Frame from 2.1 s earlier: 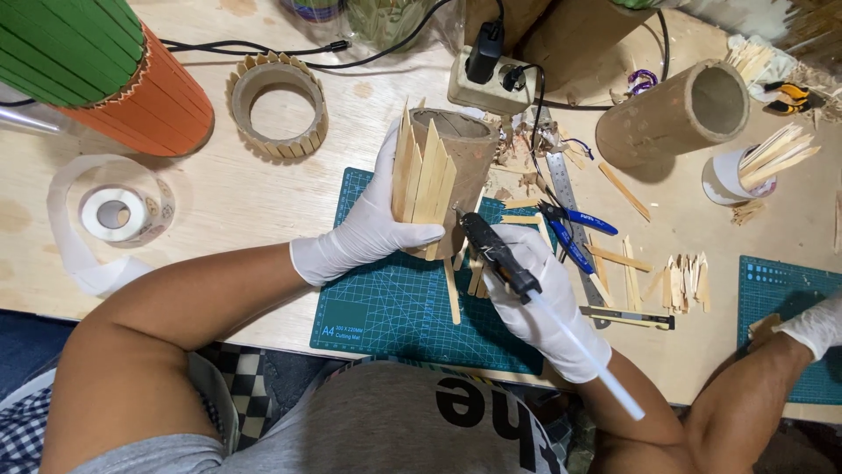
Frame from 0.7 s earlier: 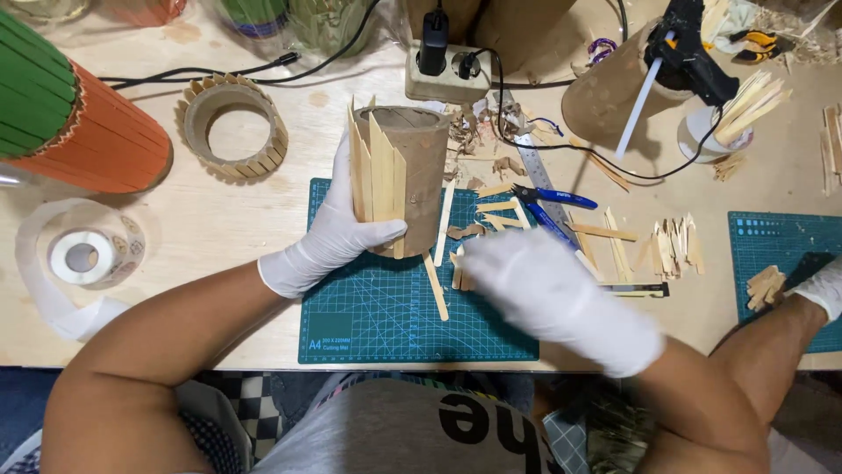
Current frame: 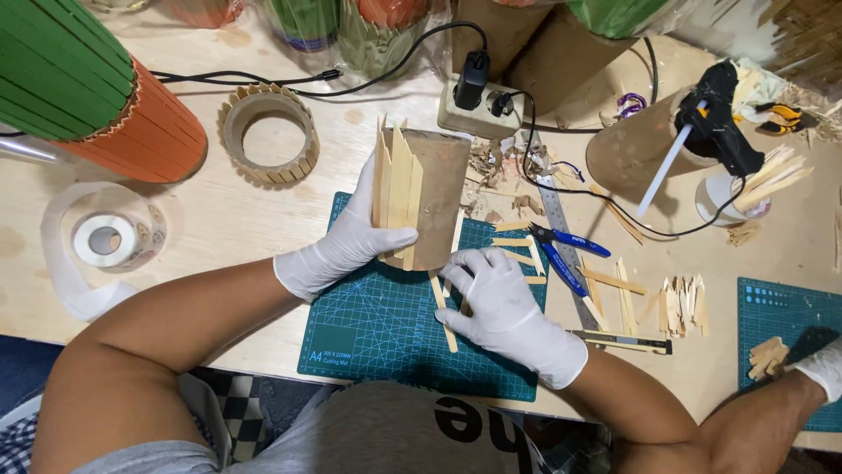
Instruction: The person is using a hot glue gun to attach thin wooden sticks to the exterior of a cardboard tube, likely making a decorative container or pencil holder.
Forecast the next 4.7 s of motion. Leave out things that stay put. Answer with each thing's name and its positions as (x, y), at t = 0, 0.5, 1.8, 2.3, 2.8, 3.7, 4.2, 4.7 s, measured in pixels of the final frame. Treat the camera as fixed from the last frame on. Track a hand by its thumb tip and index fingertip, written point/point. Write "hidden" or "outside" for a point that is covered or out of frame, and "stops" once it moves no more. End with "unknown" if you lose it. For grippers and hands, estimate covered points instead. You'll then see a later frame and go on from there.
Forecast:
pointed wooden stick: (443, 313) (423, 301) (489, 260) (488, 259) (490, 259) (512, 259) (500, 250) (503, 250)
right hand: (440, 316)/(446, 272) (453, 317)/(422, 309) (491, 253)/(485, 240) (490, 255)/(484, 237) (491, 258)/(487, 240) (504, 245)/(516, 240) (506, 241)/(507, 225) (503, 245)/(509, 228)

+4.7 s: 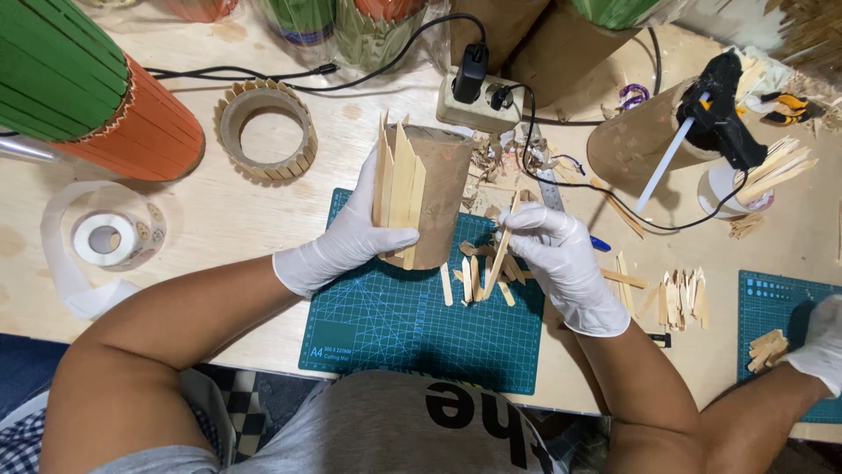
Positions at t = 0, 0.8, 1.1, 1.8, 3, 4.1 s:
pointed wooden stick: (503, 245) (513, 241) (520, 233) (462, 219) (447, 224) (440, 212)
left hand: (424, 237)/(390, 132) (425, 241)/(390, 138) (429, 246)/(394, 142) (425, 250)/(392, 143) (427, 258)/(396, 140) (428, 258)/(395, 141)
right hand: (503, 239)/(509, 223) (513, 230)/(520, 220) (518, 230)/(544, 179) (459, 211)/(484, 152) (445, 216)/(464, 155) (435, 255)/(468, 186)

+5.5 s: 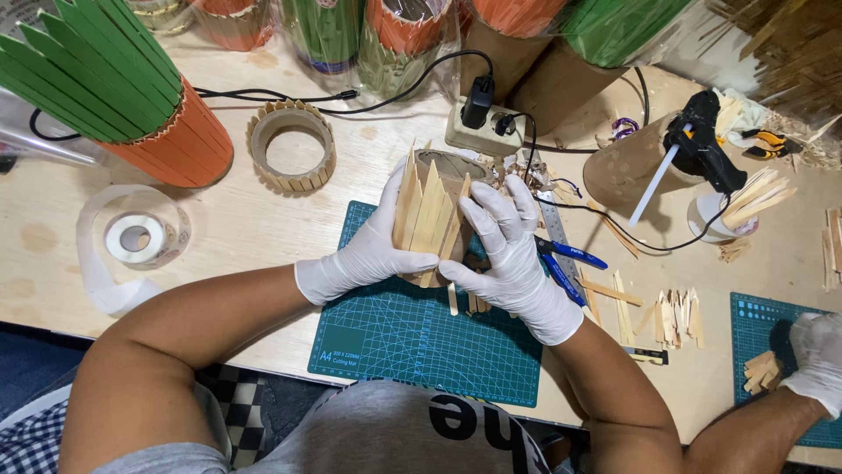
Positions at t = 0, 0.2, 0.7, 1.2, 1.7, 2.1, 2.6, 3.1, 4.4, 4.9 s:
right hand: (438, 263)/(461, 201) (437, 269)/(459, 199) (436, 275)/(458, 198) (434, 275)/(457, 199) (432, 274)/(457, 200) (433, 270)/(458, 198) (433, 272)/(458, 201) (436, 289)/(461, 198) (445, 240)/(458, 177) (437, 230)/(465, 202)

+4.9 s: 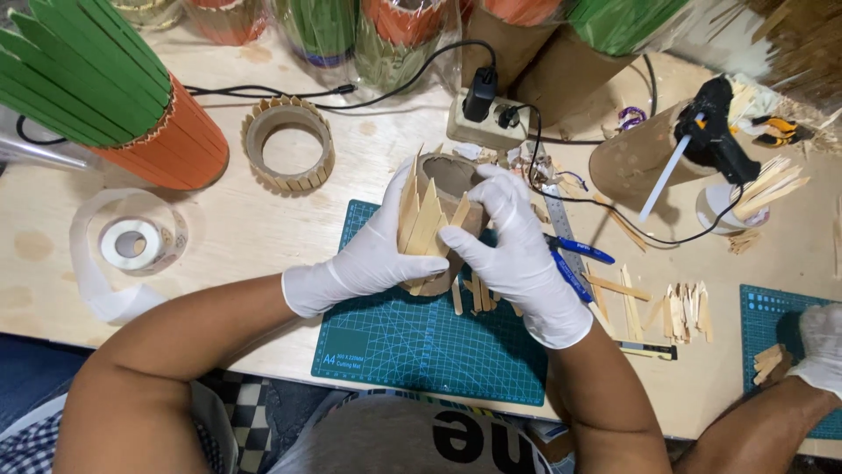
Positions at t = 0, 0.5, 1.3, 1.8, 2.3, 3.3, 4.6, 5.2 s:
yellow and black utility knife: (642, 349) (642, 349) (642, 349) (642, 349) (633, 359) (485, 267) (494, 353) (487, 288)
left hand: (449, 265)/(419, 156) (449, 269)/(421, 159) (443, 262)/(416, 156) (445, 266)/(421, 157) (442, 257)/(408, 156) (446, 261)/(391, 157) (447, 261)/(397, 153) (451, 270)/(403, 155)
right hand: (441, 233)/(469, 204) (444, 238)/(469, 205) (437, 243)/(459, 167) (617, 335)/(606, 311) (626, 361)/(622, 342) (498, 281)/(476, 279) (507, 336)/(472, 343) (498, 294)/(486, 261)

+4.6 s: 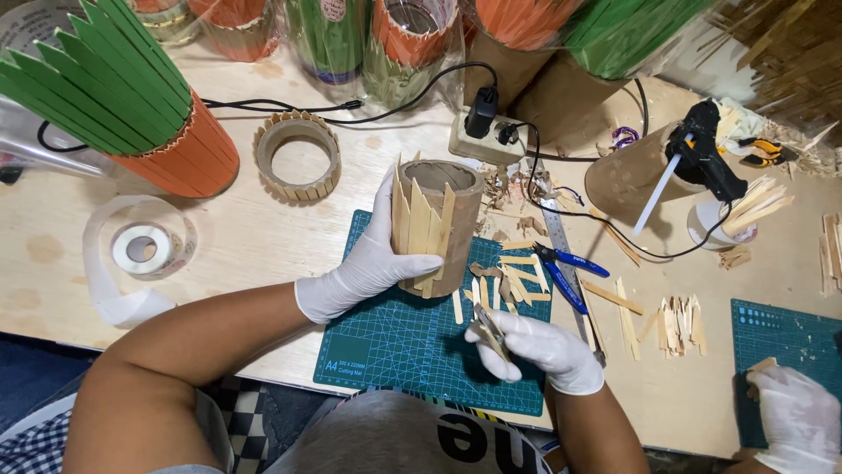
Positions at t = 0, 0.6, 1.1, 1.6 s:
yellow and black utility knife: (491, 334) (485, 279) (462, 275) (484, 260)
right hand: (502, 339)/(468, 345) (494, 298)/(483, 266) (483, 304)/(476, 273) (480, 304)/(471, 267)

